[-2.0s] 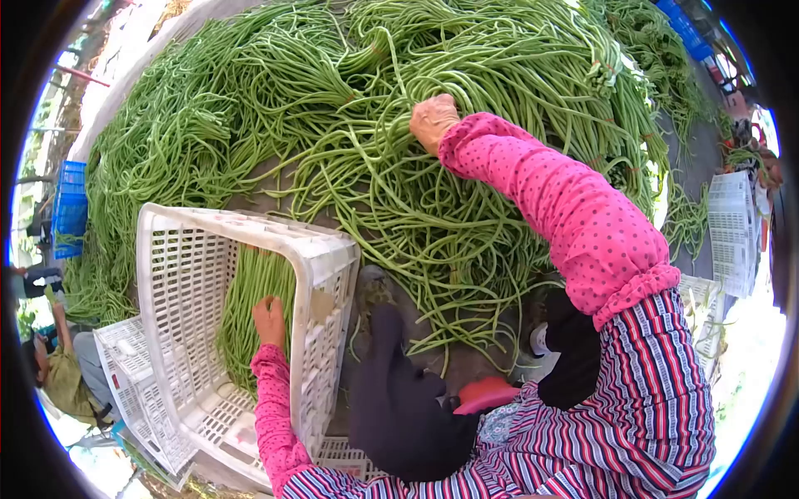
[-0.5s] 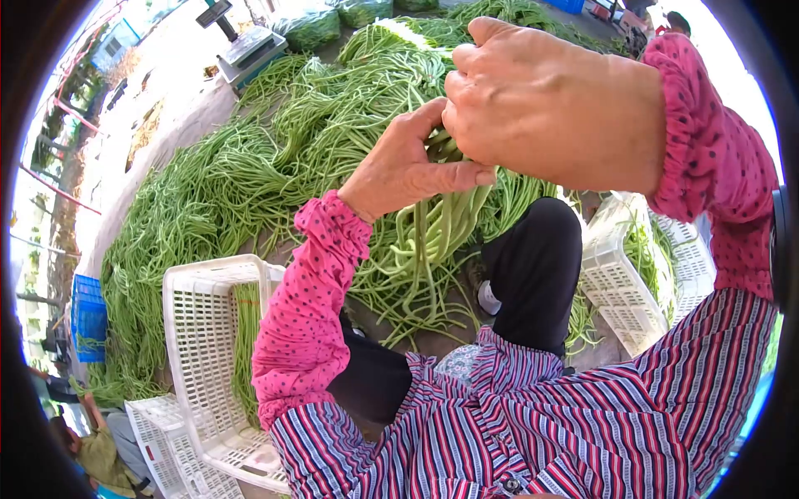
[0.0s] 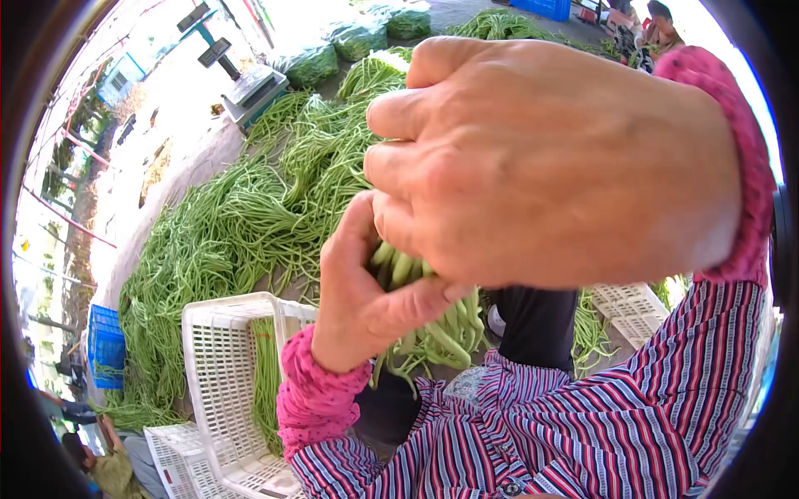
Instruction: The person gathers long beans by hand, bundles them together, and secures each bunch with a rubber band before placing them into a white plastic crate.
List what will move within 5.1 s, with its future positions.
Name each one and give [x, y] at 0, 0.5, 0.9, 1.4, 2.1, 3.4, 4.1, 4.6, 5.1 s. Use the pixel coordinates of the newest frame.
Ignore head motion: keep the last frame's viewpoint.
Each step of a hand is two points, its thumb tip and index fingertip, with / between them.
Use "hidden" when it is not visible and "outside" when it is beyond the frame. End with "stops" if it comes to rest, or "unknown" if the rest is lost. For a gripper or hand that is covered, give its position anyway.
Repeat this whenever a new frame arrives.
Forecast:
long bean bundle with red rubber band: [422, 289] [360, 187] [360, 154] [363, 242] [338, 256] [322, 257] [327, 266] [343, 210] [341, 234]
handful of loose long beans: hidden hidden hidden hidden hidden [392, 243] [465, 313] [375, 212] [406, 176]
left hand: [467, 295]/[424, 212] [379, 185]/[386, 150] [360, 97]/[378, 74] [317, 208]/[337, 193] [310, 232]/[330, 221] [263, 231]/[287, 220] [263, 232]/[277, 229] [329, 186]/[328, 161] [292, 170]/[282, 165]
right hand: [484, 213]/[469, 201] [383, 86]/[309, 10] [423, 179]/[375, 171] [395, 251]/[384, 224] [356, 260]/[362, 256] [366, 258]/[368, 250] [455, 314]/[454, 322] [355, 262]/[366, 229] [375, 215]/[375, 214]

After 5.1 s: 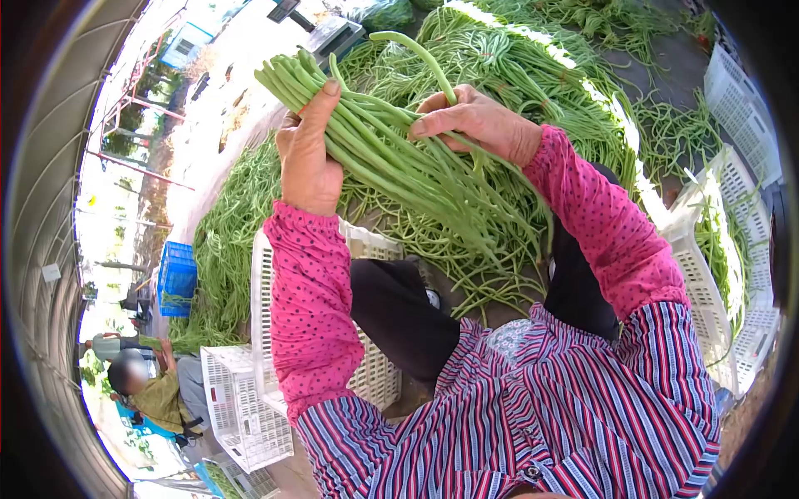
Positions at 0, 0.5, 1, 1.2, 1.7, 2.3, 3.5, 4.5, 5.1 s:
long bean bundle with red rubber band: [381, 143] [382, 183] [385, 184] [392, 195] [399, 215] [405, 201] [316, 217] [325, 214] [316, 202]
handful of loose long beans: [447, 94] [476, 135] [435, 155] [441, 156] [469, 216] [493, 191] [497, 169] [410, 181] [440, 153]
left hand: [330, 85]/[328, 85] [344, 122]/[345, 125] [338, 128]/[349, 134] [343, 146]/[354, 151] [352, 168]/[368, 175] [342, 169]/[364, 167] [278, 211]/[269, 190] [272, 186]/[289, 175] [290, 157]/[288, 149]
right hand: [415, 128]/[419, 130] [455, 144]/[469, 157] [405, 180]/[407, 175] [417, 168]/[423, 175] [451, 224]/[454, 238] [461, 216]/[464, 216] [481, 174]/[482, 196] [382, 207]/[375, 199] [409, 156]/[409, 161]

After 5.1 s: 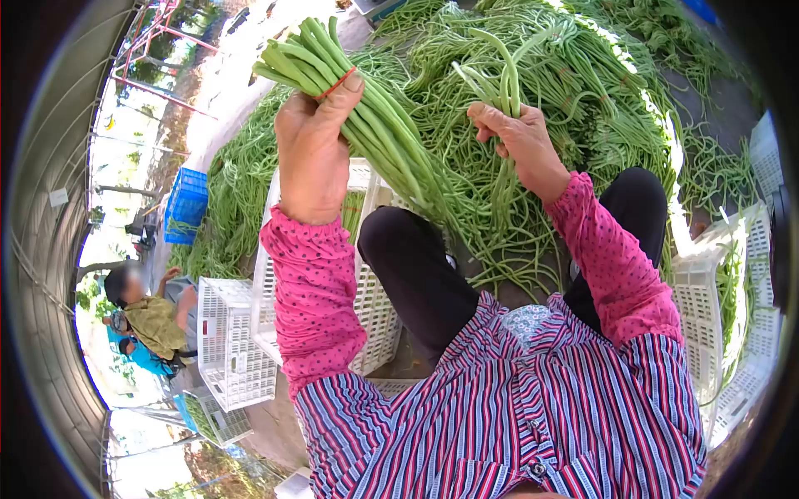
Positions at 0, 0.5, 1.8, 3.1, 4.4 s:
long bean bundle with red rubber band: [372, 131] [413, 122] [398, 134] [406, 151] [407, 153]
handful of loose long beans: [508, 115] [486, 112] [501, 127] [492, 149] [496, 147]
left hand: [354, 73]/[349, 67] [364, 40]/[369, 48] [334, 69]/[345, 75] [360, 86]/[370, 90] [363, 87]/[357, 92]
right hand: [475, 109]/[472, 115] [449, 121]/[451, 128] [462, 125]/[458, 128] [462, 143]/[469, 170] [468, 130]/[465, 152]

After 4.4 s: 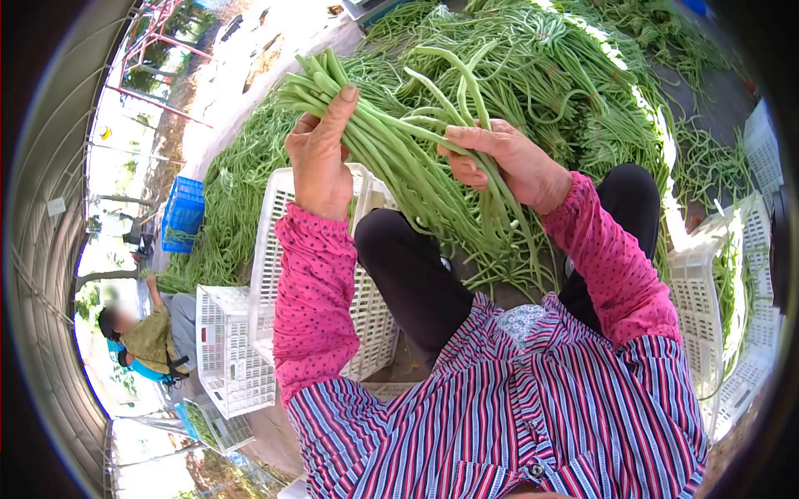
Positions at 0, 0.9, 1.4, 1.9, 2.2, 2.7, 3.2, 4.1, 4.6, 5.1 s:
long bean bundle with red rubber band: [393, 156] [409, 161] [382, 130] [418, 114] [441, 105] [511, 141] [481, 103] [344, 242] [323, 267] [391, 256]
handful of loose long beans: [481, 147] [502, 169] [705, 164] [727, 253] [728, 269] hidden hidden hidden hidden hidden
left hand: [348, 92]/[343, 98] [351, 88]/[351, 97] [313, 75]/[315, 80] unknown
right hand: [452, 131]/[450, 153] [472, 172]/[479, 191] unknown

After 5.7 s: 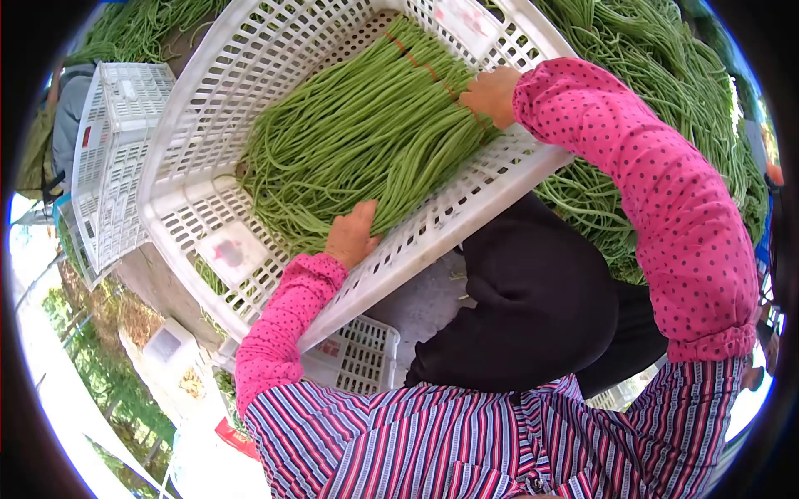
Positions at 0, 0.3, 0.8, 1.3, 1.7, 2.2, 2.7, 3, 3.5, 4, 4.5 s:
long bean bundle with red rubber band: [427, 165] [417, 165] [404, 187] [420, 175] [415, 139] [589, 241] stops
long bean bundle with red rubber band: hidden hidden hidden hidden [688, 159] [658, 151] [691, 206] [687, 309] [698, 339] [745, 284] [712, 229]
left hand: [379, 237]/[374, 203] [384, 237]/[380, 204] [324, 234]/[324, 237] [330, 220]/[328, 206] [343, 197]/[339, 185] [509, 183]/[508, 149] [501, 176]/[498, 150] [678, 291]/[711, 259] [706, 368]/[714, 347] unknown
right hand: [504, 118]/[483, 105] [501, 120]/[476, 107] [520, 124]/[503, 117] [500, 69]/[494, 59] [716, 152]/[710, 152] [643, 181]/[658, 187] [689, 223]/[685, 222] [683, 337]/[677, 341] [737, 396]/[714, 400] [741, 324]/[738, 308] [731, 293]/[714, 299]

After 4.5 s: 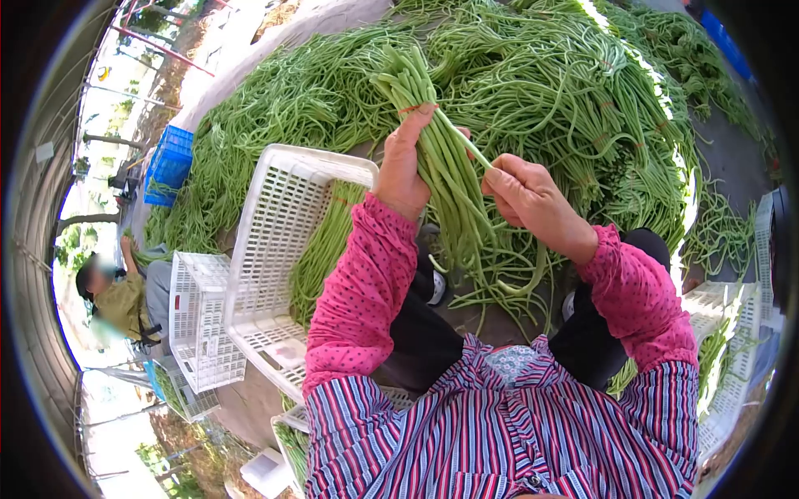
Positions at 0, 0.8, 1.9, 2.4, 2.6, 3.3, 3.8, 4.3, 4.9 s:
long bean bundle with red rubber band: [439, 162] [449, 147] [445, 139] [463, 143] [464, 144] [455, 139] [461, 153] [448, 147] [464, 153]
handful of loose long beans: [489, 168] [516, 141] [543, 157] [524, 138] [508, 140] [554, 140] [520, 150] [545, 143] [519, 141]
left hand: [422, 107]/[435, 113] [429, 94]/[452, 95] [400, 95]/[417, 86] [457, 98]/[472, 100] [447, 94]/[468, 101] [409, 82]/[437, 88] [429, 95]/[452, 100] [390, 91]/[411, 93] [451, 98]/[461, 105]
right hand: [490, 170]/[489, 194] [488, 160]/[494, 159] [517, 161]/[517, 168] [498, 146]/[493, 144] [492, 151]/[488, 166] [531, 140]/[525, 147] [502, 166]/[492, 159] [527, 147]/[519, 158] [502, 152]/[496, 158]

